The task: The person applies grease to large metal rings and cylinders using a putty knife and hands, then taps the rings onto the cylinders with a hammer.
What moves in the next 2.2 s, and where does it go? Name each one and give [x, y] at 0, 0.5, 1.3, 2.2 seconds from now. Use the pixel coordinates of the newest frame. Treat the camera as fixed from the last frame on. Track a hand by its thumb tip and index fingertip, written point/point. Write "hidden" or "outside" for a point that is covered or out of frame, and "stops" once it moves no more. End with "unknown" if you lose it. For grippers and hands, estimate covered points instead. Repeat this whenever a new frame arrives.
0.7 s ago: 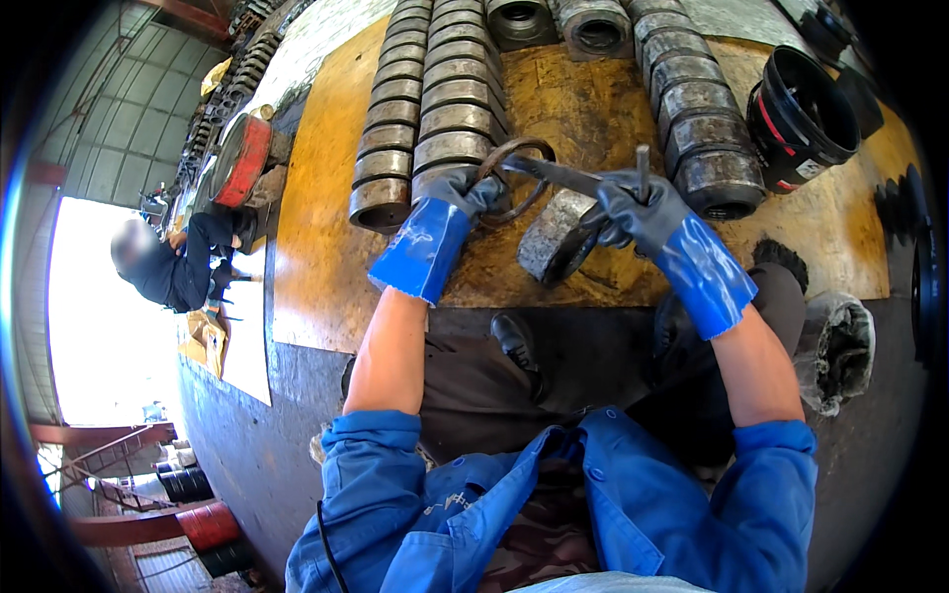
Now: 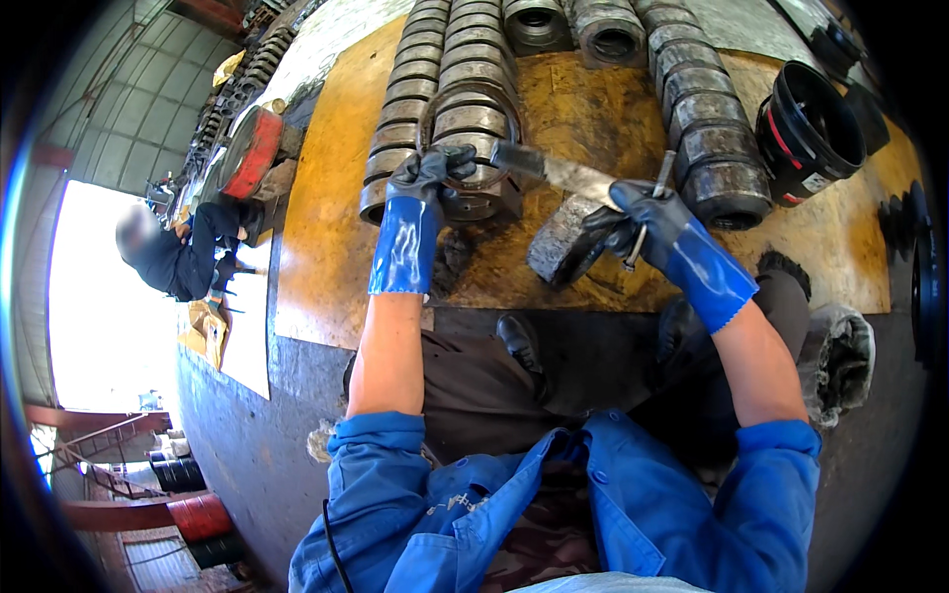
thin metal ring: [470, 133] [461, 116] [465, 124] [474, 131]
long flat putty knife: [572, 176] [585, 153] [595, 142] [601, 136]
thin metal rod tool: [649, 211] [655, 229] [673, 218] [684, 204]
right hand: [618, 186]/[603, 197] [644, 165]/[620, 173] [665, 156]/[632, 162] [672, 151]/[640, 160]

